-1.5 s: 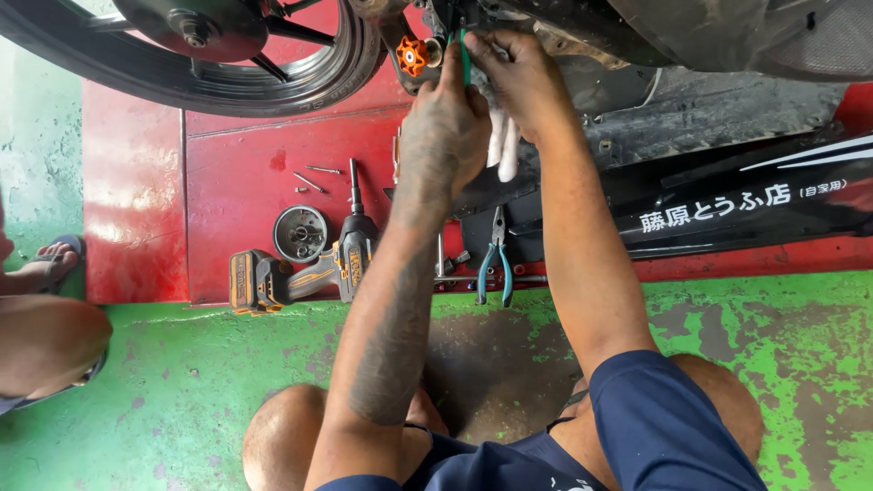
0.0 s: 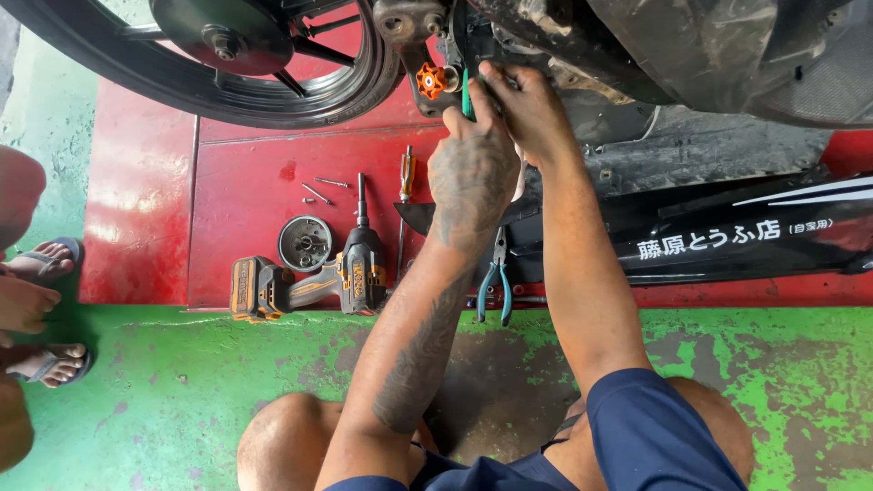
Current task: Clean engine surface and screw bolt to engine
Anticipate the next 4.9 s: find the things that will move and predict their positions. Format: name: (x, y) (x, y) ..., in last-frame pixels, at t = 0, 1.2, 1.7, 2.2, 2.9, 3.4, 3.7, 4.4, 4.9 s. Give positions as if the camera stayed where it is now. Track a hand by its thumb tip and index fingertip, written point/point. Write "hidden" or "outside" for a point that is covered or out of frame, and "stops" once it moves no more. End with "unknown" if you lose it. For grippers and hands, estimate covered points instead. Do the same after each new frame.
green utility knife: (467, 95) (469, 100) (452, 111) (466, 125) (488, 123) (491, 120) (487, 113) (475, 109) (477, 105)
white cloth: (520, 177) (521, 102) (527, 96) (551, 53) (567, 41) (565, 38) (574, 76) outside outside
left hand: (505, 145)/(468, 79) (456, 137)/(464, 87) (436, 149)/(455, 92) (447, 161)/(465, 110) (467, 160)/(493, 111) (472, 155)/(497, 105) (469, 149)/(485, 102) (459, 144)/(482, 94) (456, 141)/(482, 89)
right hand: (483, 66)/(469, 89) (555, 80)/(536, 86) (545, 68)/(542, 49) (560, 72)/(559, 36) (555, 80)/(576, 27) (553, 65)/(559, 56) (581, 83)/(575, 80) (591, 39)/(602, 7) outside

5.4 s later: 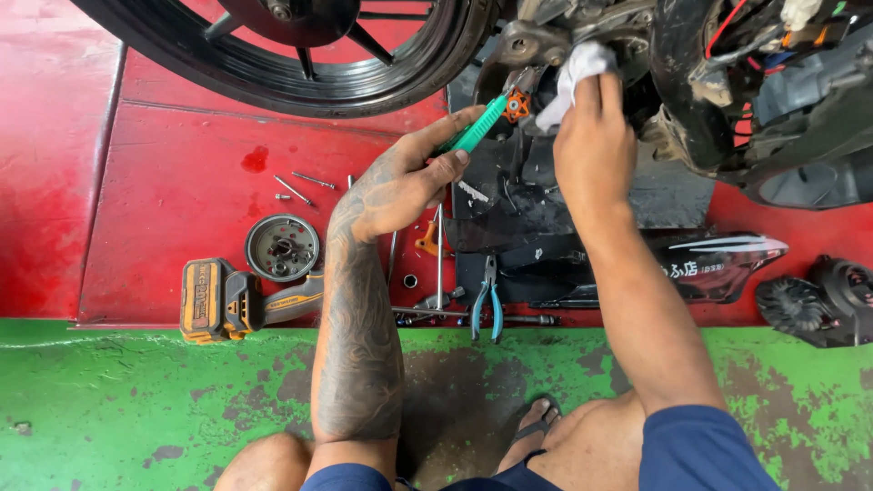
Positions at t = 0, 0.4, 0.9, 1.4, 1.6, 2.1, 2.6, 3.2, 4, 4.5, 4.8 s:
green utility knife: (479, 128) (474, 128) (480, 121) (481, 127) (480, 128) (479, 129) (475, 136) (469, 146) (496, 141) (506, 126) (501, 120)
white cloth: (576, 75) (576, 59) (548, 72) (539, 85) (536, 77) (532, 72) (534, 74) (532, 72) (528, 116) (542, 143) (531, 140)
left hand: (457, 159)/(486, 112) (452, 161)/(480, 118) (458, 151)/(485, 111) (465, 157)/(480, 115) (462, 156)/(484, 116) (459, 160)/(483, 116) (458, 164)/(479, 123) (452, 171)/(467, 134) (490, 173)/(494, 128) (531, 165)/(509, 112) (528, 159)/(506, 109)
right hand: (575, 109)/(584, 80) (586, 77)/(599, 56) (542, 117)/(534, 100) (531, 112)/(535, 97) (522, 123)/(524, 98) (520, 105)/(531, 79) (526, 98)/(529, 82) (529, 101)/(527, 79) (523, 120)/(531, 106) (531, 107)/(543, 118) (511, 100)/(506, 97)

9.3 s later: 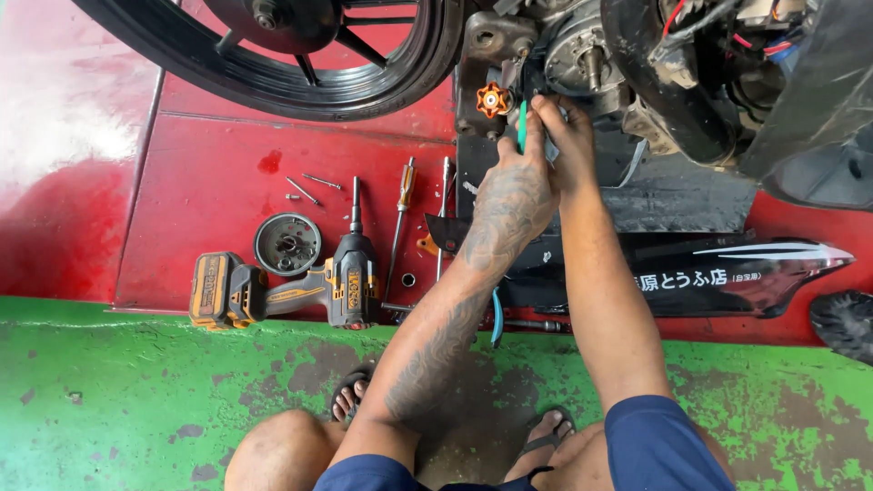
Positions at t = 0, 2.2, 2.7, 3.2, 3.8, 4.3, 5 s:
green utility knife: (522, 124) (514, 184) (510, 190) (509, 186) (508, 183) (504, 188) (519, 179)
white cloth: (551, 147) hidden hidden (551, 68) (552, 80) (554, 84) (558, 88)
left hand: (547, 178)/(530, 118) (517, 218)/(507, 175) (515, 215)/(502, 180) (515, 212)/(501, 177) (513, 209)/(499, 174) (509, 212)/(495, 179) (517, 216)/(514, 171)

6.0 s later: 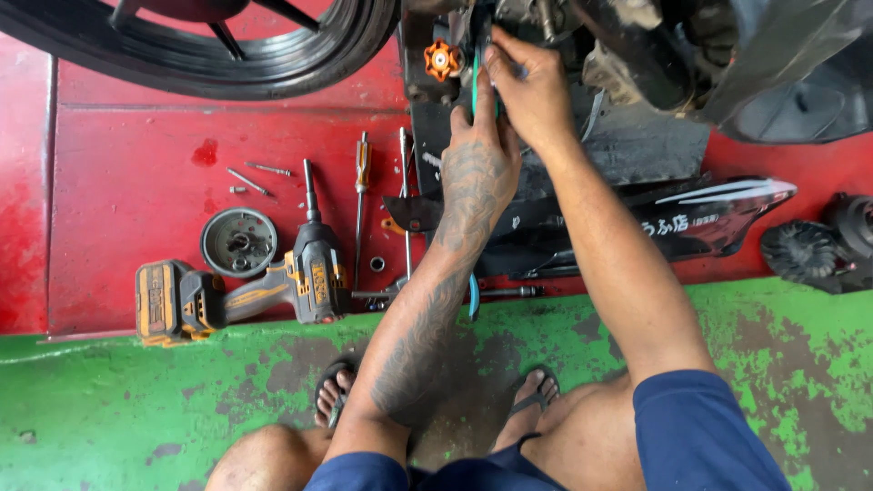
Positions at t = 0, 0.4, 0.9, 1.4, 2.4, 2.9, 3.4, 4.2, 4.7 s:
green utility knife: (476, 79) (473, 87) (474, 85) (474, 84) (467, 92) (469, 87) (468, 91) (485, 104) (487, 104)
right hand: (488, 53)/(494, 27) (488, 57)/(490, 34) (487, 60)/(488, 41) (487, 57)/(492, 37) (485, 58)/(487, 38) (486, 58)/(488, 41) (486, 56)/(487, 36) (479, 58)/(472, 41) (480, 54)/(478, 32)

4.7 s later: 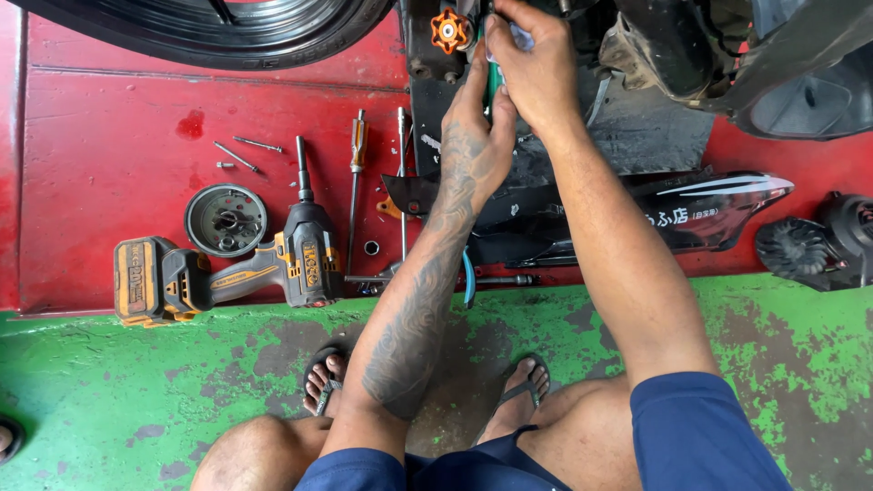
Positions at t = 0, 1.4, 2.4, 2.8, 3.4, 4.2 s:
green utility knife: (494, 78) (487, 64) (496, 64) (492, 56) (491, 61) (487, 67)
white cloth: (520, 38) (517, 27) (524, 23) (521, 17) (519, 23) (518, 28)
left hand: (501, 90)/(482, 38) (493, 77)/(482, 28) (504, 72)/(487, 26) (498, 64)/(484, 22) (500, 69)/(482, 26) (499, 76)/(479, 23)
right hand: (489, 21)/outside (487, 11)/outside (493, 8)/outside (493, 3)/outside (489, 8)/outside (490, 13)/outside

